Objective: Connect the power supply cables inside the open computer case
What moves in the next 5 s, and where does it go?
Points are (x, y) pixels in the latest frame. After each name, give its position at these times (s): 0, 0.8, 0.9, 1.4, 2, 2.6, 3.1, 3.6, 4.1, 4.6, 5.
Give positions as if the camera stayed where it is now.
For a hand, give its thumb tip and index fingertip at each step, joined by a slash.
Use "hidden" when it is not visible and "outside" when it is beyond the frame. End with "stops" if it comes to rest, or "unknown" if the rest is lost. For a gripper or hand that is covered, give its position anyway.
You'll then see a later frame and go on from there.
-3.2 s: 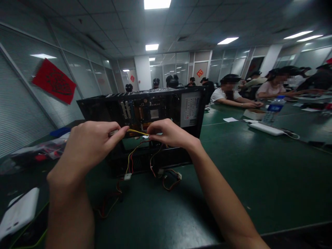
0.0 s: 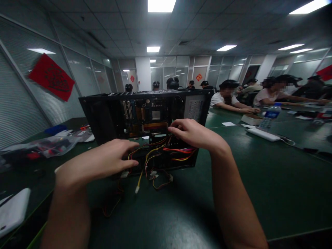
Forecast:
multicolored motherboard power cable bundle: (179, 153) (176, 157) (173, 153) (164, 139) (160, 138) (163, 135) (155, 129) (153, 133) (152, 134) (154, 137) (158, 141)
left hand: (139, 163)/(142, 152) (169, 171)/(170, 167) (167, 166)/(170, 160) (160, 149)/(165, 140) (156, 136)/(157, 123) (158, 132)/(155, 117) (148, 119)/(147, 117) (150, 122)/(150, 119) (148, 122)/(148, 119) (146, 130)/(150, 127) (152, 135)/(154, 133)
right hand: (168, 129)/(169, 133) (165, 130)/(166, 134) (164, 130)/(165, 135) (160, 136)/(161, 140) (156, 128)/(153, 123) (157, 122)/(154, 114) (162, 117)/(152, 111) (157, 123)/(152, 117) (159, 126)/(154, 121) (162, 131)/(157, 128) (164, 135)/(162, 136)

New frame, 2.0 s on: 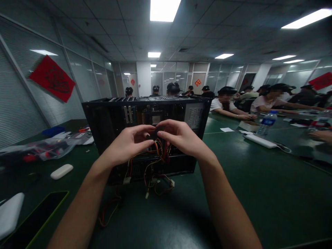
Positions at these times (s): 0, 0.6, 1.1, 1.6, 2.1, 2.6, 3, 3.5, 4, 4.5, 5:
multicolored motherboard power cable bundle: (162, 145) (164, 142) (156, 135) (154, 138) (152, 139) (154, 142) (158, 146) (156, 146) (158, 147) (156, 147) (154, 147)
left hand: (157, 142)/(157, 129) (159, 138)/(156, 123) (149, 125)/(148, 122) (151, 128)/(150, 124) (149, 128)/(149, 125) (146, 135)/(150, 131) (152, 140)/(154, 138) (151, 141)/(154, 140) (151, 141)/(153, 141) stops
right hand: (157, 134)/(154, 129) (158, 129)/(155, 120) (162, 123)/(153, 116) (158, 128)/(152, 122) (159, 131)/(154, 126) (162, 136)/(157, 132) (163, 140)/(162, 140) (161, 141)/(160, 141) (162, 142)/(160, 141) (161, 142)/(160, 141) (158, 141)/(157, 140)

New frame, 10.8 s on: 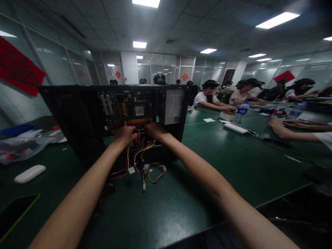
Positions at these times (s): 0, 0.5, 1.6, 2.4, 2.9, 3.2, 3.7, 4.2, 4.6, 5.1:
yellow and black CPU power cable: (142, 156) (142, 156) (142, 156) (130, 154) (121, 152) (146, 109) (142, 116) (143, 118) (136, 118) (118, 128)
red-yellow cable with black SATA plug: (110, 182) (110, 182) (110, 182) (110, 182) (104, 188) (117, 192) (139, 199) stops
red-yellow cable with white Molex plugs: (155, 172) (155, 172) (155, 172) (155, 172) (147, 195) (149, 172) (133, 176) (148, 176) (73, 191) (32, 200)
left hand: (137, 133)/(137, 131) (137, 132)/(137, 131) (137, 136)/(139, 134) (141, 149)/(140, 146) (123, 150)/(130, 147) unknown

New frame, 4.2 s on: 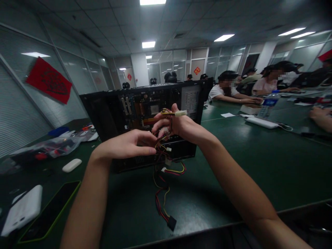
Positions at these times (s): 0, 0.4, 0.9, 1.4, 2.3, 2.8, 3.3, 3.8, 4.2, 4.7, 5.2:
yellow and black CPU power cable: (169, 113) (161, 114) (147, 123) (151, 119) hidden hidden hidden hidden hidden hidden hidden
red-yellow cable with black SATA plug: (162, 188) (162, 188) (162, 188) (162, 188) (162, 188) (162, 188) (165, 187) (146, 176) (143, 155) (124, 133) (130, 124)
red-yellow cable with white Molex plugs: (171, 166) (118, 172) (95, 175) (118, 155) (134, 141) hidden hidden hidden hidden hidden hidden
left hand: (158, 152)/(159, 149) (128, 137)/(120, 152) (97, 135)/(91, 150) unknown
right hand: (170, 101)/(154, 121) (167, 104)/(159, 118) (156, 116)/(154, 122) (156, 118)/(154, 119) (147, 133)/(146, 135) (156, 134)/(154, 134) (158, 150)/(161, 149) (151, 146)/(142, 143) (154, 119)/(148, 114) (149, 124)/(147, 114) (145, 132)/(144, 117)

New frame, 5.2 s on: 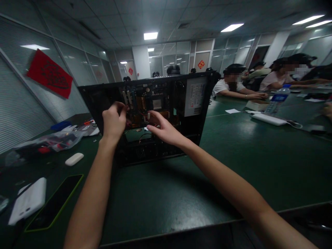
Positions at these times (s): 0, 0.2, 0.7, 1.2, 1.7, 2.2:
red-yellow cable with black SATA plug: (131, 118) (131, 115) (142, 145) (141, 138) hidden hidden
left hand: (129, 107)/(128, 106) (128, 110)/(130, 107) (138, 141)/(141, 136) (135, 140)/(138, 142) (143, 139)/(143, 139) (134, 140)/(140, 136)
right hand: (147, 127)/(146, 112) (145, 135)/(141, 121) (157, 127)/(153, 128) (144, 152)/(138, 142) (143, 151)/(142, 140) (147, 141)/(148, 134)

